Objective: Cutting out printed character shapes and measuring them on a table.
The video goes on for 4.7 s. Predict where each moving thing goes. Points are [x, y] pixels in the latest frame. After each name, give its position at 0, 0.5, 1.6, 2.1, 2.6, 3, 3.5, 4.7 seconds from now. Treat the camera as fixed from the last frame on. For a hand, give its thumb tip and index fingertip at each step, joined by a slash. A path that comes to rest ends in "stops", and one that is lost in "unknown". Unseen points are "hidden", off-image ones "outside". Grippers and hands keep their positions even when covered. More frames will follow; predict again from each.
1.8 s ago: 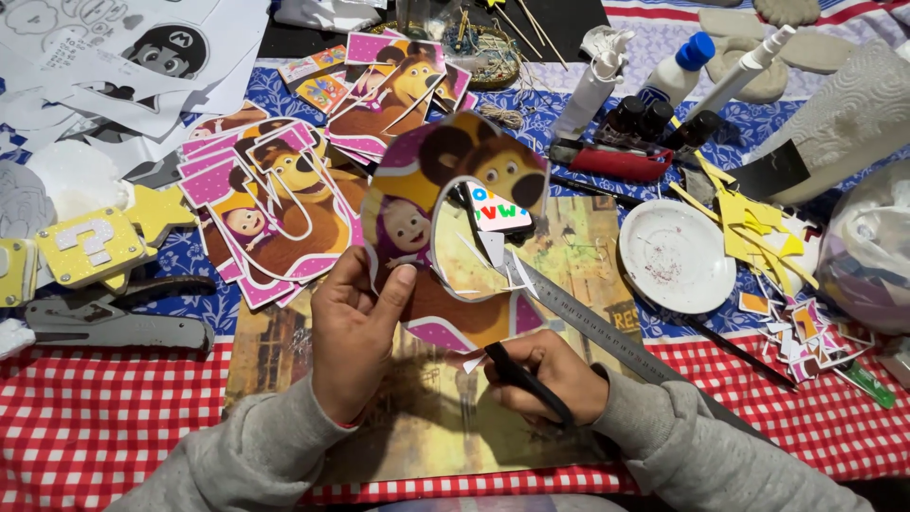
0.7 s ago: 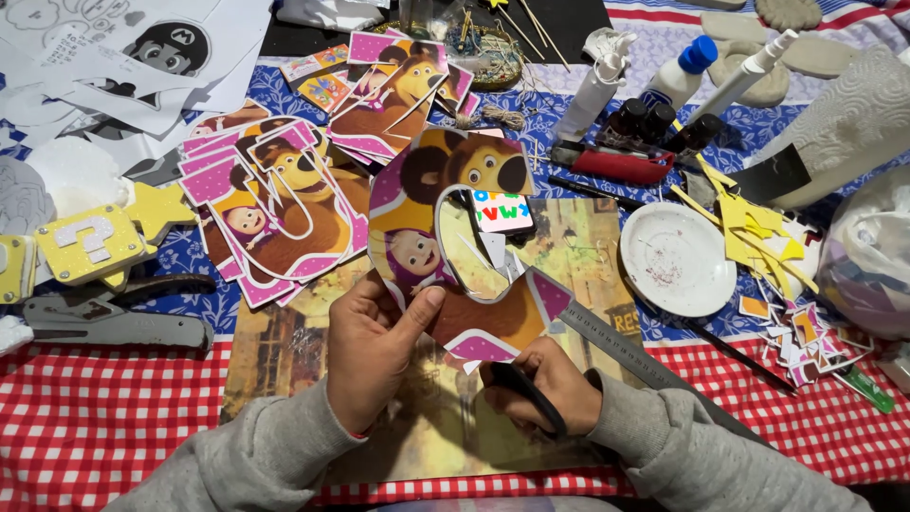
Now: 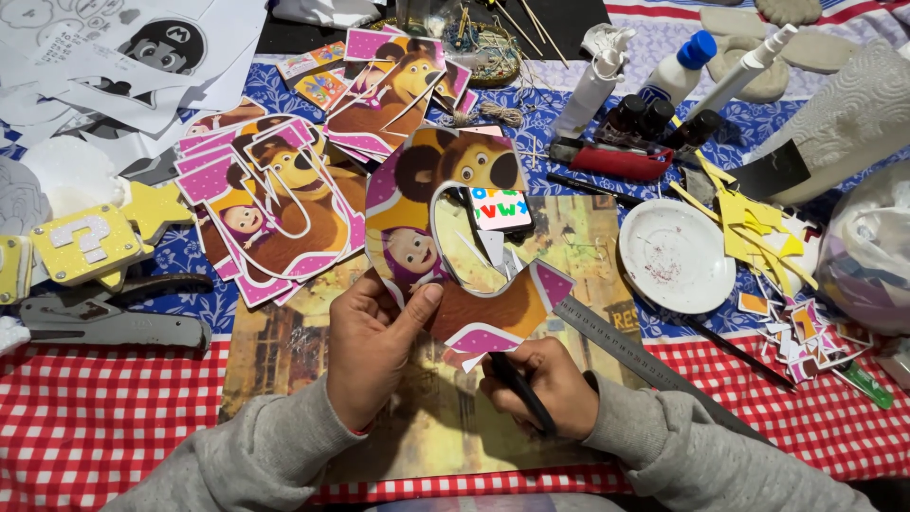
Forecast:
printed cartoon letter C cutout: [427, 252] [431, 259] [421, 271] [426, 276] [425, 276] [426, 277] [426, 277] [440, 291]
black-handled scissors: [506, 373] [507, 376] [505, 379] [507, 384] [506, 383] [507, 385] [506, 385] [515, 395]
left hand: [430, 291]/[432, 272] [438, 297]/[440, 279] [414, 273]/[414, 261] [418, 280]/[422, 268] [419, 282]/[422, 271] [420, 283]/[423, 271] [421, 283]/[426, 270] [432, 293]/[436, 287]
right hand: [491, 395]/[494, 395] [486, 395]/[499, 400] [486, 394]/[495, 398] [491, 398]/[473, 376] [492, 401]/[485, 385] [491, 399]/[489, 389] [491, 401]/[491, 391] [492, 407]/[484, 389]

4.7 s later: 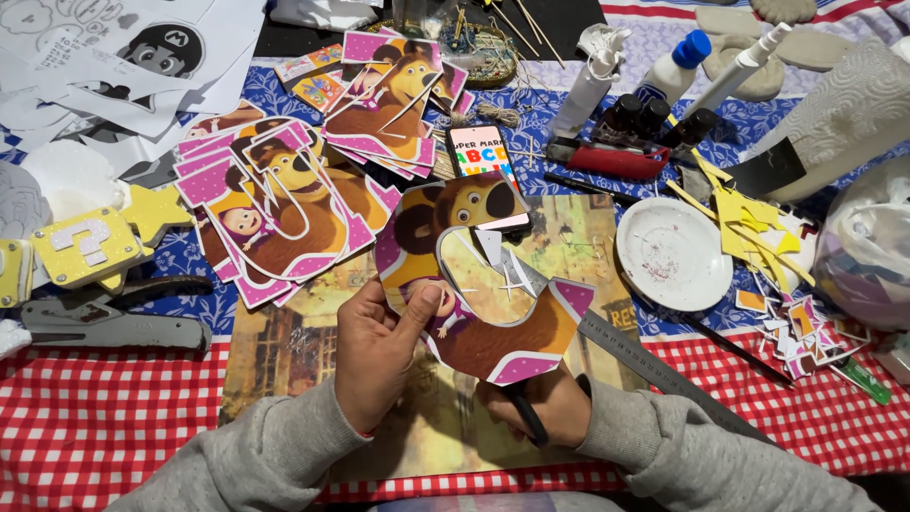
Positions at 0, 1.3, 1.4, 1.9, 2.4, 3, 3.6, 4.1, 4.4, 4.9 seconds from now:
printed cartoon letter C cutout: [439, 292] [438, 296] [443, 299] [445, 301] [449, 302] [452, 304] [457, 307] [417, 279] [406, 279] [420, 316]
black-handled scissors: [515, 395] [512, 392] [514, 394] [511, 397] [508, 396] [515, 390] [511, 398] [542, 337] [572, 266] [594, 263]
left hand: [432, 294]/[435, 288] [424, 281]/[431, 266] [428, 284]/[437, 267] [425, 287]/[432, 269] [430, 289]/[439, 271] [430, 289]/[441, 279] [434, 291]/[448, 285] [406, 261]/[404, 229] [396, 257]/[389, 221] [433, 284]/[432, 266]
right hand: [492, 408]/[484, 389] [486, 398]/[482, 387] [488, 399]/[480, 390] [485, 404]/[479, 394] [485, 405]/[477, 398] [490, 399]/[478, 385] [487, 405]/[474, 390] [507, 347]/[501, 353] [546, 290]/[532, 296] [536, 306]/[539, 279]

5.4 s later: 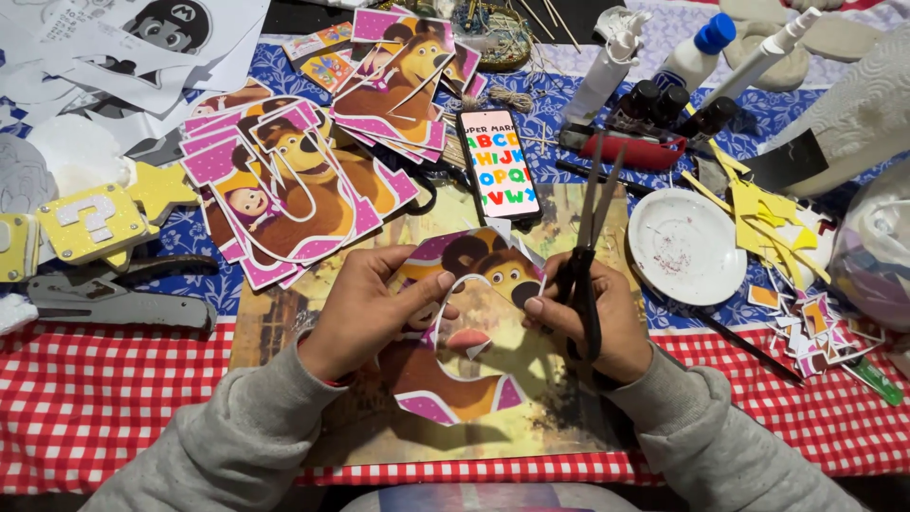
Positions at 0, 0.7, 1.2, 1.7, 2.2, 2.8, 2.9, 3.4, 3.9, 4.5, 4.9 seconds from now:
printed cartoon letter C cutout: [427, 313] [413, 291] [417, 290] [428, 303] [428, 306] [425, 309] [425, 310] [424, 311] [419, 314] stops
black-handled scissors: [583, 259] [537, 315] [537, 310] [531, 309] [529, 309] [530, 312] stops
left hand: [444, 279]/[454, 275] [423, 252]/[429, 246] [422, 254]/[430, 246] [436, 265]/[446, 259] [439, 269]/[447, 263] [438, 270]/[443, 267] [439, 270]/[446, 266] [440, 269]/[445, 266] [438, 272]/[444, 264] [439, 272]/[444, 273] [438, 271]/[442, 272]
right hand: [532, 303]/[540, 276] [548, 365]/[530, 338] [548, 353]/[529, 334] [541, 357]/[528, 340] [538, 356]/[527, 339] [541, 362]/[534, 343] [540, 362]/[535, 345] [539, 365]/[539, 349] [541, 367]/[538, 352] [541, 366]/[538, 352] [537, 374]/[536, 354]

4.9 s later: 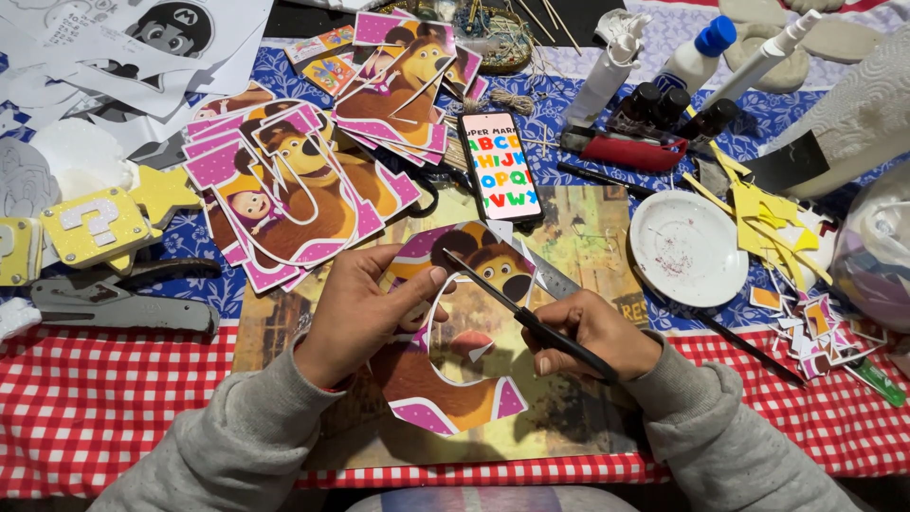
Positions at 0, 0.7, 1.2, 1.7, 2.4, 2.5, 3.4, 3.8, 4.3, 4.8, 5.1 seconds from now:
printed cartoon letter C cutout: [417, 319] [424, 277] [412, 270] [429, 321] [428, 285] [424, 281] [352, 239] [361, 252] [385, 265] stops
black-handled scissors: [526, 317] [531, 302] [537, 313] [576, 276] [571, 273] [567, 277] [519, 336] [527, 331] stops
left hand: [438, 272]/[442, 273] [427, 259]/[441, 271] [416, 250]/[433, 258] [452, 307]/[464, 320] [472, 302]/[497, 322] [463, 292]/[494, 320] [404, 240]/[434, 248] [415, 262]/[424, 278] [441, 270]/[471, 270] [432, 280]/[463, 286] [431, 282]/[455, 284]
right hand: [537, 375]/[537, 355] [531, 346]/[533, 344] [560, 357]/[537, 350] [541, 328]/[551, 289] [520, 319]/[534, 296] [517, 325]/[531, 302] [556, 370]/[524, 388] [563, 374]/[534, 380] [562, 375]/[540, 366] [562, 375]/[538, 362] [556, 387]/[544, 368]

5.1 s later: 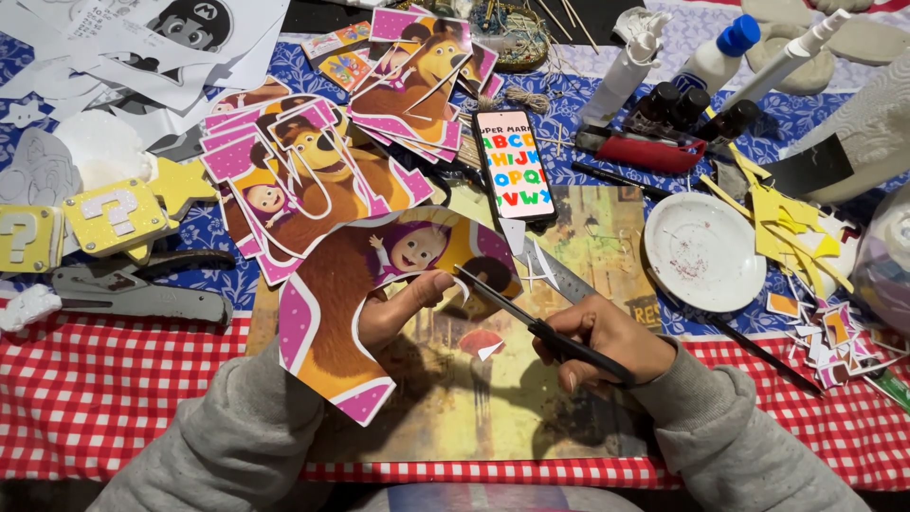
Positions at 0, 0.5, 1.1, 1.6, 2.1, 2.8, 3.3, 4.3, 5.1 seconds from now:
printed cartoon letter C cutout: [401, 262] [403, 266] [412, 258] [417, 232] [422, 237] [425, 240] [433, 249] [434, 273] [441, 273]
black-handled scissors: [539, 329] [538, 334] [541, 330] [533, 329] [534, 332] [532, 335] [532, 343] [528, 346] [525, 344]
left hand: [441, 277]/[466, 281] [444, 284]/[467, 293] [453, 290]/[470, 298] [412, 251]/[425, 269] [417, 254]/[440, 268] [414, 261]/[430, 275] [419, 266]/[429, 287] [412, 254]/[428, 253] [423, 256]/[441, 261]
right hand: [565, 386]/[554, 367] [563, 396]/[554, 371] [558, 392]/[551, 368] [550, 388]/[544, 373] [558, 388]/[543, 375] [553, 398]/[536, 375] [566, 396]/[542, 380] [553, 406]/[540, 379] [554, 395]/[539, 380]

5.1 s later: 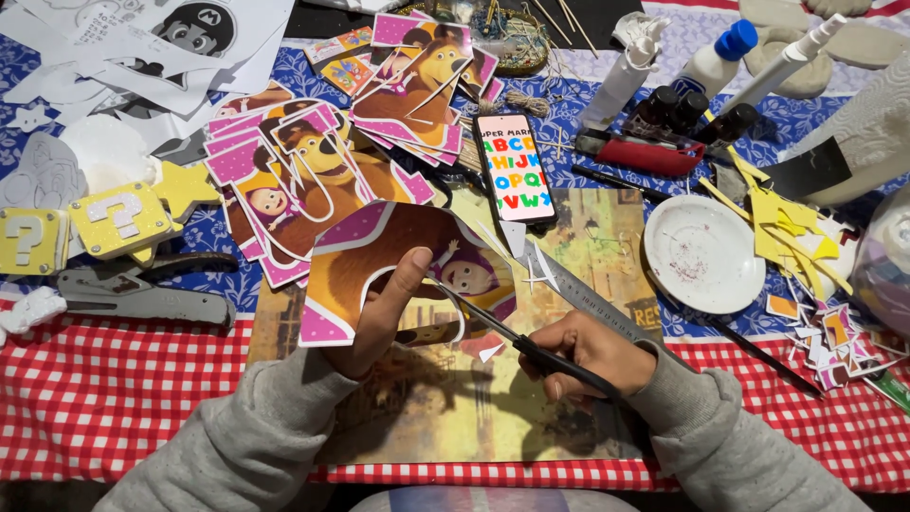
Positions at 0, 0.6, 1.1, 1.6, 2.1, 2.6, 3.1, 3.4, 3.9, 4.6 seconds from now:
printed cartoon letter C cutout: [442, 274] [444, 275] [443, 272] [469, 246] [472, 261] [423, 208] [359, 187] [413, 231] [406, 222] [482, 336]
black-handled scissors: [525, 346] [525, 344] [548, 339] [592, 245] [582, 199] [620, 222] [633, 338] [646, 303] [645, 318] [640, 297]
left hand: [424, 258]/[442, 263] [426, 256]/[459, 269] [418, 250]/[448, 277] [462, 285]/[468, 265] [451, 268]/[459, 268] [405, 220]/[420, 210] [361, 207]/[355, 176] [408, 247]/[412, 223] [400, 238]/[403, 216] [471, 353]/[487, 319]
right hand: [554, 396]/[539, 382] [554, 397]/[542, 385] [567, 394]/[551, 373] [545, 287]/[556, 252] [557, 225]/[543, 174] [594, 260]/[598, 228] [606, 370]/[603, 351] [609, 335]/[615, 316] [609, 346]/[614, 325] [581, 329]/[598, 298]

